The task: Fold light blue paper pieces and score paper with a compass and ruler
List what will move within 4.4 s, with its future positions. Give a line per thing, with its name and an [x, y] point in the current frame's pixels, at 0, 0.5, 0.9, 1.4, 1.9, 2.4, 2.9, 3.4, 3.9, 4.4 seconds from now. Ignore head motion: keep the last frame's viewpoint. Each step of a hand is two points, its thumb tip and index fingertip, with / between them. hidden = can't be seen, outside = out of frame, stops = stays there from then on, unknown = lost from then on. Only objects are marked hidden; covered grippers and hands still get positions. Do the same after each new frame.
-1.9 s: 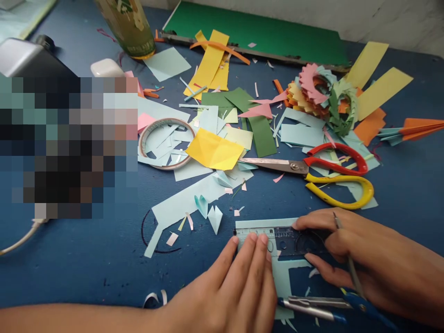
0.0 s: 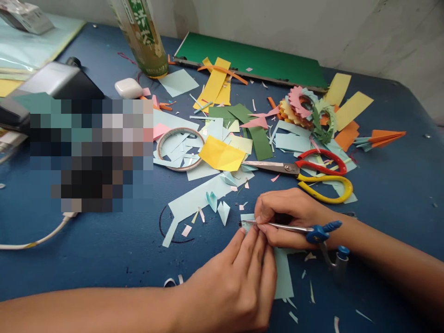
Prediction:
light blue paper sheet with cut strips: [280, 260] [279, 259] [281, 258] [284, 268] [269, 273] [277, 232] [287, 243] [292, 290] [274, 286] [322, 309]
clear plastic ruler: hidden [276, 232] [281, 230] [331, 246] [376, 264] stops
blue and silver drawing compass: [314, 235] [337, 229] [342, 223] [414, 213] [396, 225] [367, 236] stops
left hand: [265, 279]/[275, 247] [265, 274]/[275, 245] [265, 274]/[274, 245] [272, 285]/[279, 263] [269, 241]/[266, 214] [267, 206]/[261, 203] [268, 240]/[249, 223] [118, 169]/[67, 120] [191, 211]/[181, 187] [274, 274]/[262, 275]
right hand: [265, 227]/[272, 232] [280, 223]/[295, 228] [286, 220]/[305, 224] [329, 198]/[326, 191] [366, 195]/[360, 206] [423, 221]/[399, 192] [288, 272]/[285, 233] [281, 310]/[280, 268] [273, 289]/[257, 258] [320, 313]/[294, 269]

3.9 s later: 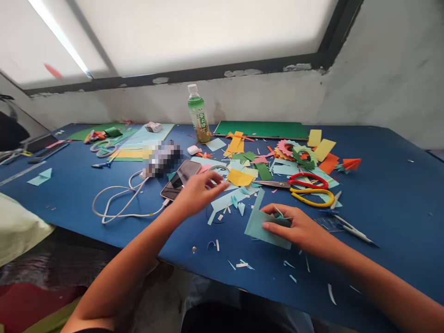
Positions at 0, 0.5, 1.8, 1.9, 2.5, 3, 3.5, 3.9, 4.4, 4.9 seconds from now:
light blue paper sheet with cut strips: [266, 227] [287, 232] [277, 222] [276, 222] [277, 221] [273, 220] [271, 222] [277, 219] [279, 224] [276, 227]
left hand: [227, 187]/[222, 183] [263, 216]/[259, 220] [274, 218]/[268, 225] [274, 217]/[268, 225] [272, 219]/[265, 220] [269, 215]/[263, 224] [270, 218]/[264, 226] [268, 212]/[264, 217] [268, 219]/[264, 226] [271, 226]/[265, 235]
right hand: [262, 221]/[259, 218] [282, 228]/[277, 221] [270, 219]/[276, 232] [269, 219]/[275, 232] [268, 219]/[280, 228] [262, 221]/[265, 230] [261, 227]/[270, 237] [264, 218]/[282, 225] [261, 229]/[269, 237] [261, 235]/[278, 244]

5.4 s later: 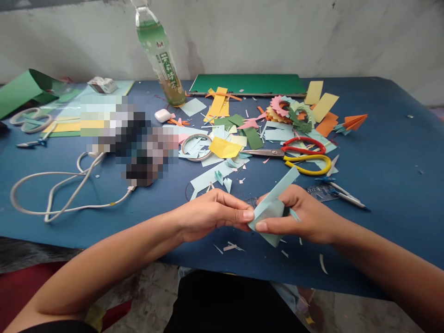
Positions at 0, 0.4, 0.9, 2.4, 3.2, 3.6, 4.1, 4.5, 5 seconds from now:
light blue paper sheet with cut strips: [269, 213] [273, 216] [277, 210] [276, 215] [285, 214] [280, 218] [280, 225] [267, 226] [255, 223]
left hand: [266, 222]/[257, 229] [269, 224]/[263, 232] [262, 207]/[258, 211] [271, 213]/[256, 224] [259, 202]/[253, 205] [258, 204]/[255, 209] [259, 198]/[256, 207] [256, 206]/[251, 204] [246, 193]/[240, 199]
right hand: [253, 228]/[275, 232] [258, 233]/[275, 236] [256, 222]/[265, 222] [257, 224]/[257, 226] [258, 207]/[255, 201] [254, 202]/[258, 205] [253, 199]/[255, 203] [244, 209]/[253, 211] [248, 210]/[249, 204]

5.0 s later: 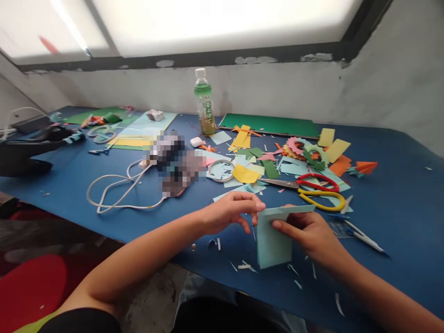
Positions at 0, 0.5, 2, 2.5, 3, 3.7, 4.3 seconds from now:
light blue paper sheet with cut strips: [275, 237] [260, 230] [264, 243] [251, 241] [248, 247] [259, 247] [253, 241]
left hand: [270, 209]/[263, 215] [274, 211]/[262, 214] [277, 220]/[280, 228] [276, 227]/[271, 228] [276, 238]/[271, 234] [279, 239]/[276, 241] [243, 201]/[237, 185]
right hand: [269, 225]/[268, 222] [278, 215]/[277, 218] [276, 220]/[275, 225] [273, 226]/[278, 241] [273, 226]/[282, 247] [276, 228]/[287, 251] [272, 226]/[290, 245]

